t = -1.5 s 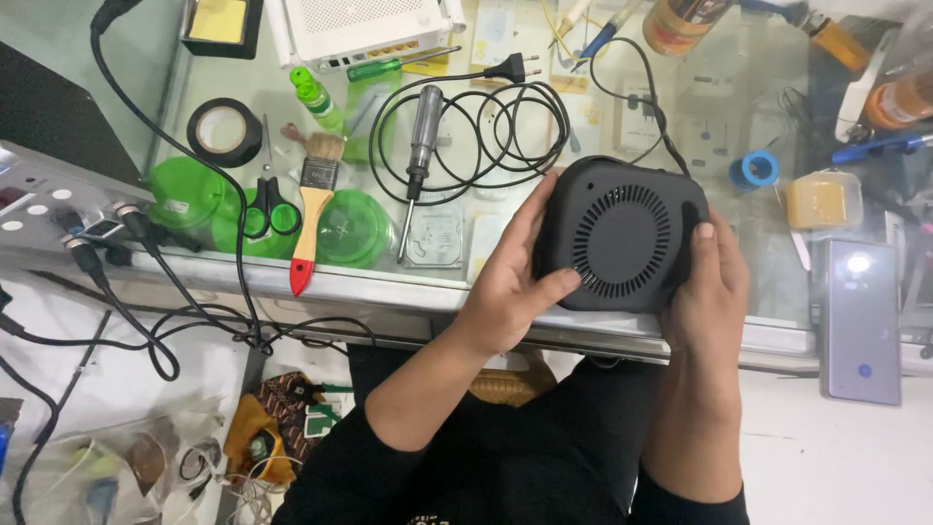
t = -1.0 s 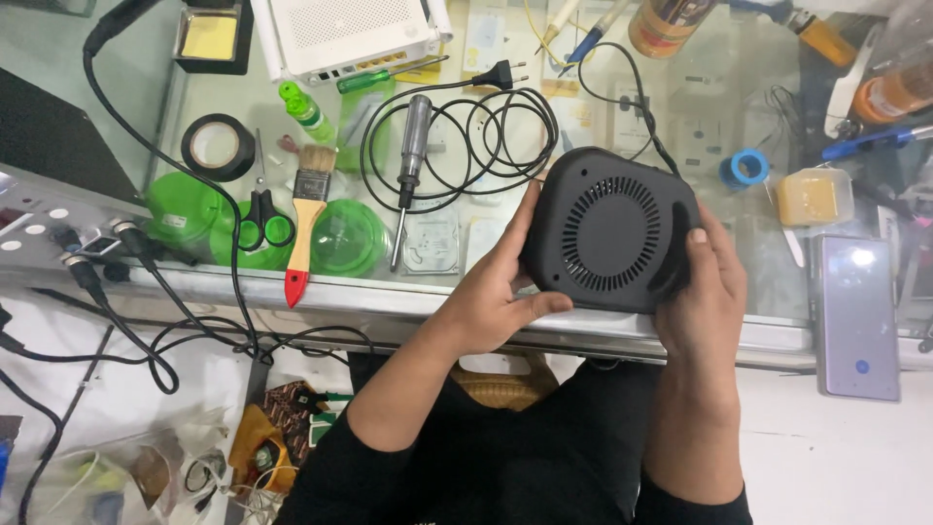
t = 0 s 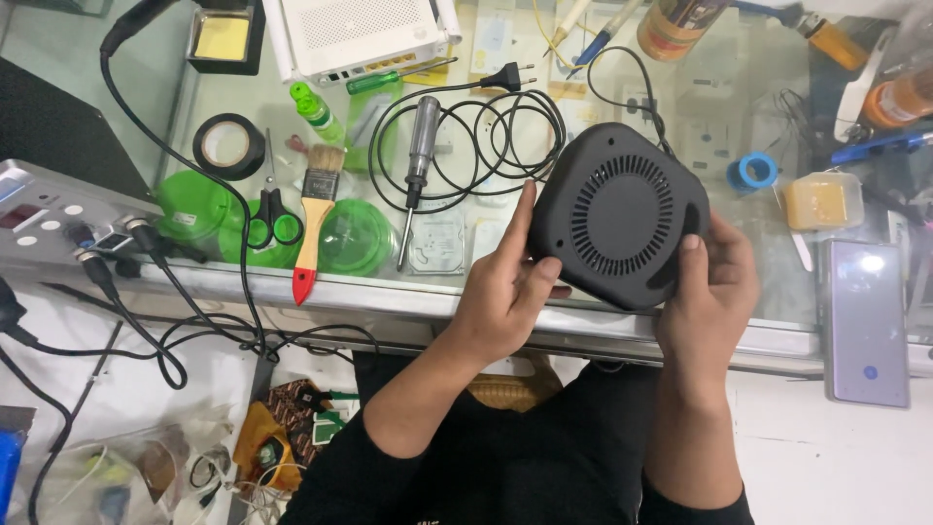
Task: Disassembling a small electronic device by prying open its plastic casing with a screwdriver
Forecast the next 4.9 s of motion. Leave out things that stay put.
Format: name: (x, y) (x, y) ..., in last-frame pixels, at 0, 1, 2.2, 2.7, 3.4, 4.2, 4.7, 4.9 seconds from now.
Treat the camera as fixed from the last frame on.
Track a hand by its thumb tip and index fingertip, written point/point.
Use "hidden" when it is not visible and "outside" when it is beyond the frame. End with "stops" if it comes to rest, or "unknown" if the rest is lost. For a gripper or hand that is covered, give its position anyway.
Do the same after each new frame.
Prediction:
black corded device with round vent: (620, 216) (606, 209) (589, 213) (580, 226) (557, 250) (537, 268) (536, 260) (537, 260)
left hand: (553, 264)/(526, 189) (516, 228)/(523, 176) (507, 240)/(505, 183) (499, 244)/(497, 171) (513, 272)/(490, 201) (518, 293)/(512, 232) (498, 273)/(500, 218) (501, 271)/(502, 224)
right hand: (698, 236)/(707, 213) (686, 230)/(694, 215) (689, 242)/(677, 219) (670, 267)/(686, 226) (641, 287)/(653, 233) (625, 314)/(565, 252) (613, 302)/(590, 256) (607, 300)/(614, 226)

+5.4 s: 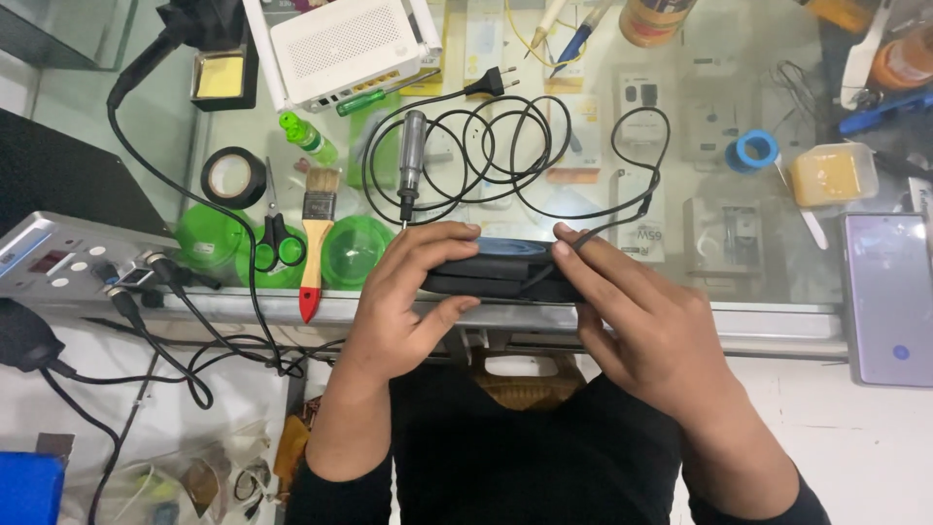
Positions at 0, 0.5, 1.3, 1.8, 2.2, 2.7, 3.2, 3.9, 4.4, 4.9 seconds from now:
black corded device with round vent: (503, 271) (504, 269) (508, 268) (540, 279) (538, 281) (592, 255) (606, 281) (544, 259) (546, 253) (579, 186)
left hand: (476, 294)/(473, 250) (480, 295)/(482, 249) (474, 308)/(466, 261) (489, 315)/(465, 248) (505, 323)/(485, 258) (533, 325)/(508, 243) (590, 354)/(569, 273) (535, 301)/(526, 232) (541, 218)/(538, 174) (516, 229)/(514, 212)
right hand: (598, 295)/(558, 251) (575, 285)/(562, 246) (543, 316)/(562, 270) (621, 297)/(636, 252) (612, 295)/(625, 248) (654, 272)/(650, 231) (627, 267)/(619, 228) (613, 329)/(640, 189) (595, 226)/(599, 164) (682, 161)/(654, 170)

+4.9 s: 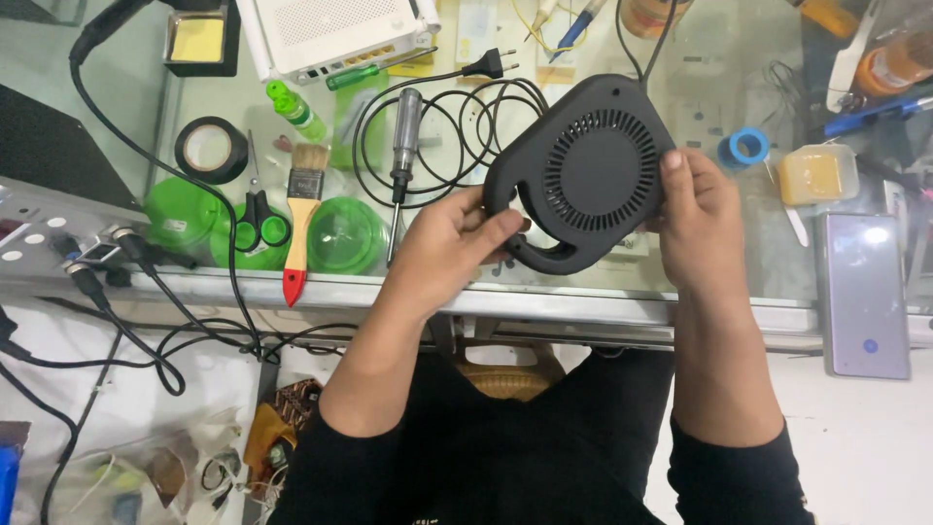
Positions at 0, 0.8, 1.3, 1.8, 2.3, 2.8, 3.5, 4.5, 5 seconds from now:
black corded device with round vent: (583, 175) (556, 232) (532, 270) (538, 231) (544, 200) (543, 193) (538, 194) (535, 196) (542, 191)
green-handled screwdriver: (375, 67) (375, 67) (375, 67) (375, 67) (375, 67) (375, 67) (382, 64) (463, 278) (518, 231)
left hand: (523, 215)/(517, 199) (497, 272)/(474, 206) (498, 345)/(446, 262) (518, 315)/(463, 238) (524, 281)/(474, 201) (531, 270)/(476, 195) (347, 87)/(363, 86) (494, 308)/(498, 255) (544, 242)/(529, 236)
right hand: (685, 155)/(655, 163) (631, 210)/(649, 231) (590, 227)/(605, 247) (579, 181)/(592, 173) (598, 152)/(591, 144) (550, 281)/(595, 140) (543, 278)/(596, 161) (551, 276)/(587, 135) (550, 277)/(590, 135)

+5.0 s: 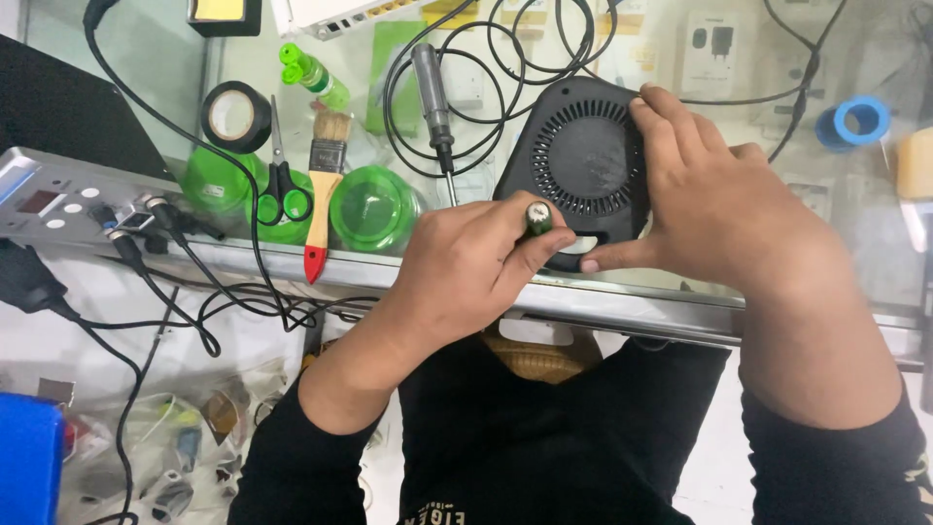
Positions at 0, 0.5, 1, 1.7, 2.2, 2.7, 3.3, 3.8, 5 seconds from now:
black corded device with round vent: (577, 168) (577, 164) (575, 167) (575, 165) (574, 166) (569, 167) (576, 162) (569, 166) (561, 178)
green-handled screwdriver: (539, 219) (577, 260) (577, 254) hidden hidden hidden hidden hidden (471, 261)
left hand: (567, 235)/(551, 226) (573, 272)/(610, 213) (580, 267)/(590, 245) (546, 221)/(580, 262) (547, 226)/(579, 258) (560, 244)/(500, 266) (539, 251)/(524, 270) (542, 264)/(541, 276) (472, 282)/(488, 281)
right hand: (579, 268)/(642, 100) (583, 267)/(641, 103) (600, 263)/(640, 108) (583, 265)/(640, 106) (574, 266)/(639, 109) (570, 264)/(630, 85) (557, 267)/(623, 103) (558, 262)/(624, 106) (594, 142)/(642, 98)

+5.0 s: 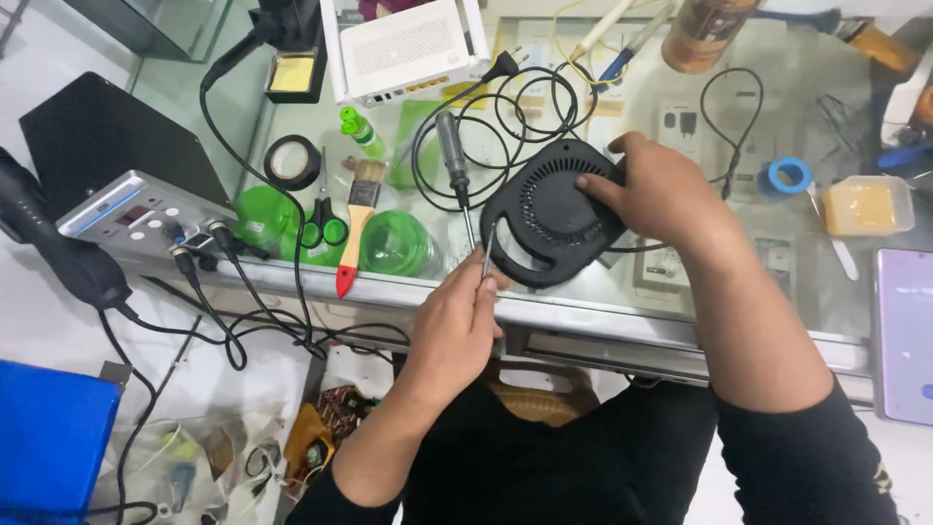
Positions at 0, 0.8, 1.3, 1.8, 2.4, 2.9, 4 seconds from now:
black corded device with round vent: (557, 213) (605, 114) (602, 132) (596, 144) (595, 150) (596, 158) (581, 147)
green-handled screwdriver: (485, 265) (579, 165) (499, 153) (474, 152) (490, 136) (448, 155) (467, 156)
left hand: (486, 283)/(498, 287) (562, 183)/(577, 170) (491, 168)/(506, 171) (505, 139)/(495, 75) (502, 118)/(493, 69) (491, 141)/(504, 96) (501, 129)/(484, 79)
right hand: (582, 184)/(619, 154) (614, 144)/(650, 85) (638, 141)/(659, 106) (671, 135)/(671, 113) (649, 148)/(653, 122) (669, 158)/(681, 114) (695, 130)/(691, 62)

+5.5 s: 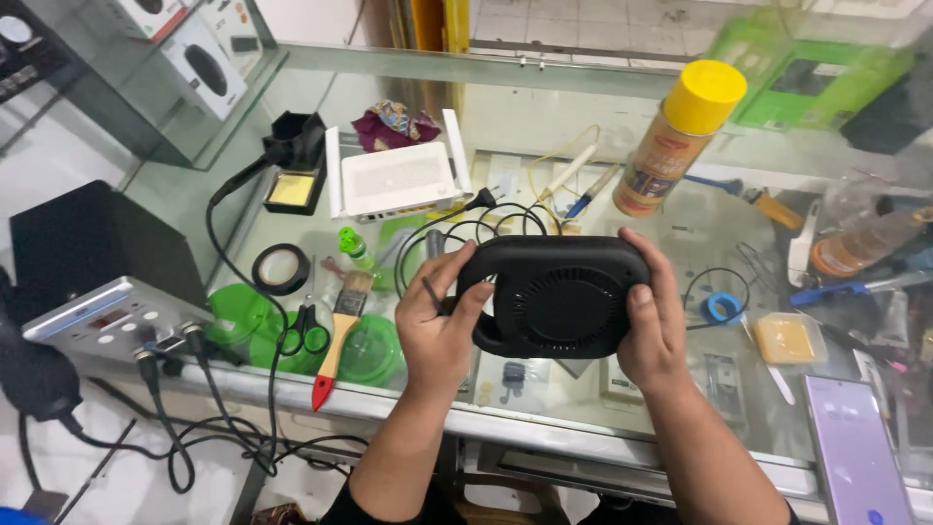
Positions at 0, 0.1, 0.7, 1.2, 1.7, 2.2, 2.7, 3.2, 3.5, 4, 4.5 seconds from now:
black corded device with round vent: (554, 296) (552, 298) (557, 303) (556, 310) (544, 302) (577, 258) (569, 264) (552, 273) (538, 276) stops
green-handled screwdriver: (434, 299) (435, 304) (432, 300) (428, 301) (433, 294) (558, 337) (545, 321) (544, 320) (506, 358) (512, 339) (531, 327)
left hand: (486, 282)/(465, 244) (488, 281)/(466, 247) (487, 297)/(479, 256) (488, 313)/(480, 267) (474, 282)/(471, 252) (559, 349)/(573, 328) (543, 322)/(564, 310) (534, 339)/(545, 314) (509, 332)/(534, 361) (525, 334)/(525, 342) (534, 339)/(549, 351)
right hand: (655, 287)/(639, 230) (653, 287)/(636, 229) (655, 302)/(648, 233) (626, 329)/(607, 267) (609, 307)/(601, 267) (601, 285)/(620, 238) (585, 292)/(604, 245) (564, 302)/(571, 259) (546, 314)/(555, 268) stops

